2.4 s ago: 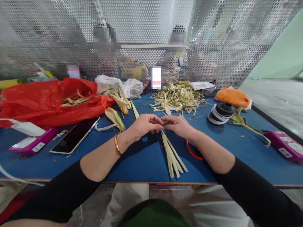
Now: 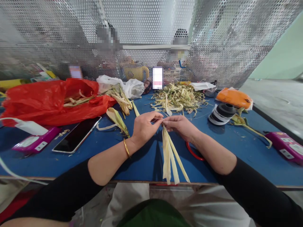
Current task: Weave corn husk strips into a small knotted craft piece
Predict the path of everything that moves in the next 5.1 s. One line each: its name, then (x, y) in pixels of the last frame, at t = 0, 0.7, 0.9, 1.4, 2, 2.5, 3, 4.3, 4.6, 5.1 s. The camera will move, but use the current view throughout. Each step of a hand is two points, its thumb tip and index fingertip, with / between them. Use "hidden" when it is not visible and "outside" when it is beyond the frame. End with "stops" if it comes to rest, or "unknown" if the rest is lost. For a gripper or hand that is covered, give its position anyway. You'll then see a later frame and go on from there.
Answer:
bundle of corn husk strips: (169, 150) (162, 145) (160, 143) (157, 138) (158, 138) (156, 140) (155, 146) (156, 148) (159, 143) (147, 138)
left hand: (161, 119)/(163, 118) (161, 118)/(162, 117) (160, 117)/(159, 116) (157, 119)/(157, 116) (158, 112)/(155, 119) (157, 110)/(153, 118) (163, 115)/(158, 123) (163, 116)/(161, 120) (168, 119)/(162, 117) (164, 117)/(163, 120)
right hand: (163, 123)/(162, 123) (165, 120)/(167, 121) (167, 119)/(168, 120) (170, 113)/(172, 114) (169, 117)/(171, 119) (166, 121)/(169, 125) (165, 118)/(168, 125) (159, 125)/(162, 128) (166, 113)/(169, 123) (167, 115)/(167, 124)

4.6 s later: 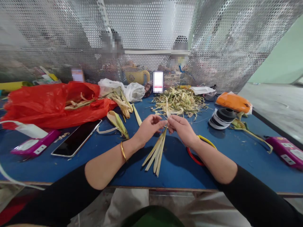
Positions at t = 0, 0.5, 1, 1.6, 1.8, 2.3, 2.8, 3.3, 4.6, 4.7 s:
bundle of corn husk strips: (159, 148) (147, 142) (140, 139) (141, 130) (146, 118) (141, 112) (148, 103) (151, 103) (176, 105) (173, 106)
red and yellow handled scissors: (197, 143) (197, 143) (192, 141) (205, 141) (199, 124) (169, 122) (168, 122) (173, 118) (179, 146) (179, 146)
left hand: (169, 123)/(163, 121) (164, 121)/(163, 124) (159, 115)/(156, 119) (159, 108)/(155, 113) (161, 99)/(157, 104) (152, 97)/(148, 104) (155, 100)/(155, 107) (159, 102)/(158, 107) (167, 117)/(174, 124) (170, 121)/(178, 130)
right hand: (167, 118)/(170, 127) (168, 119)/(168, 128) (187, 134)/(188, 127) (199, 146)/(194, 135) (189, 130)/(186, 115) (176, 112)/(160, 122) (174, 110)/(159, 122) (174, 109)/(164, 119) (172, 115)/(175, 121) (170, 116)/(173, 122)

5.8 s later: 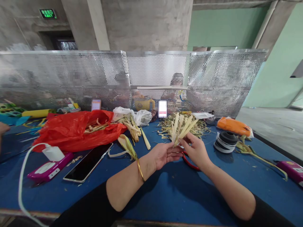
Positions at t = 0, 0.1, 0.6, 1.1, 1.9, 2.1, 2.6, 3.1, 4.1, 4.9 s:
bundle of corn husk strips: (180, 129) (180, 130) (177, 132) (170, 136) (171, 141) (170, 140) (169, 138) (171, 137) (182, 149) (165, 139)
left hand: (175, 142)/(181, 147) (175, 143)/(181, 148) (173, 143)/(179, 145) (169, 137)/(173, 137) (173, 140)/(177, 142) (173, 138)/(176, 139) (171, 136)/(175, 135) (179, 145)/(178, 142) (185, 156)/(188, 161) (168, 139)/(172, 135)
right hand: (180, 139)/(180, 141) (181, 139)/(180, 142) (181, 139)/(179, 141) (177, 151)/(173, 155) (171, 153)/(168, 155) (171, 156)/(164, 153) (173, 143)/(175, 152) (181, 142)/(188, 150) (179, 138)/(180, 143) (172, 152)/(171, 152)

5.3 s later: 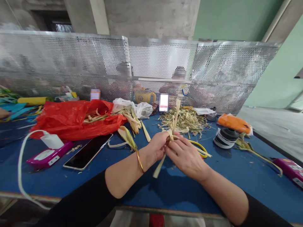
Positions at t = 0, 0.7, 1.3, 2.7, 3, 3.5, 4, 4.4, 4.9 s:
bundle of corn husk strips: (171, 135) (172, 133) (178, 135) (180, 136) (175, 132) (176, 131) (177, 132) (175, 133) (175, 133)
left hand: (174, 135)/(179, 135) (171, 131)/(177, 132) (178, 138)/(183, 143) (188, 141)/(182, 139) (181, 135)/(177, 134) (176, 134)/(173, 132) (180, 139)/(178, 136) (177, 136)/(176, 136) (178, 137)/(176, 136)

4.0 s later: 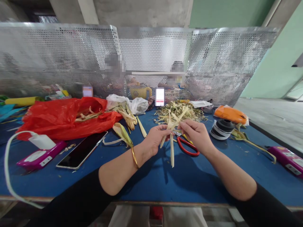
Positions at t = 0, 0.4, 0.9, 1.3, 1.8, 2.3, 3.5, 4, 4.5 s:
bundle of corn husk strips: (172, 126) (170, 127) (170, 127) (171, 129) (172, 132) (174, 140) (181, 148) (169, 128) (168, 128)
left hand: (175, 132)/(172, 130) (172, 130)/(171, 129) (173, 131)/(171, 129) (175, 133)/(173, 132) (176, 136)/(177, 138) (176, 143)/(174, 148) (189, 152)/(184, 156) (174, 128)/(172, 132) (173, 129)/(172, 133)
right hand: (180, 123)/(179, 131) (179, 130)/(186, 138) (178, 131)/(185, 139) (178, 132)/(184, 139) (174, 131)/(177, 130) (176, 134)/(178, 138) (181, 121)/(182, 126) (178, 129)/(176, 133) (180, 126)/(175, 126)

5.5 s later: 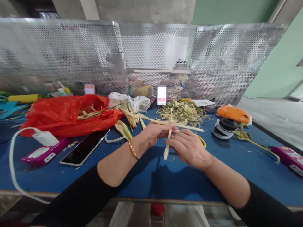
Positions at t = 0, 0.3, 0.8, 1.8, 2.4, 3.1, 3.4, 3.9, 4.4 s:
bundle of corn husk strips: (171, 127) (171, 123) (171, 127) (171, 132) (173, 130) (178, 134) (177, 134) (179, 141) (179, 140)
left hand: (174, 127)/(175, 125) (173, 121)/(175, 122) (174, 125)/(173, 126) (177, 130)/(174, 135) (175, 125)/(173, 132) (181, 134)/(179, 139) (181, 135)/(179, 139) (186, 143)/(185, 151) (185, 142)/(182, 149)
right hand: (172, 143)/(167, 143) (180, 126)/(181, 129) (178, 133)/(183, 141) (182, 128)/(183, 133) (175, 134)/(178, 137) (179, 124)/(179, 131) (180, 122)/(182, 132) (173, 133)/(175, 138) (178, 128)/(180, 131)

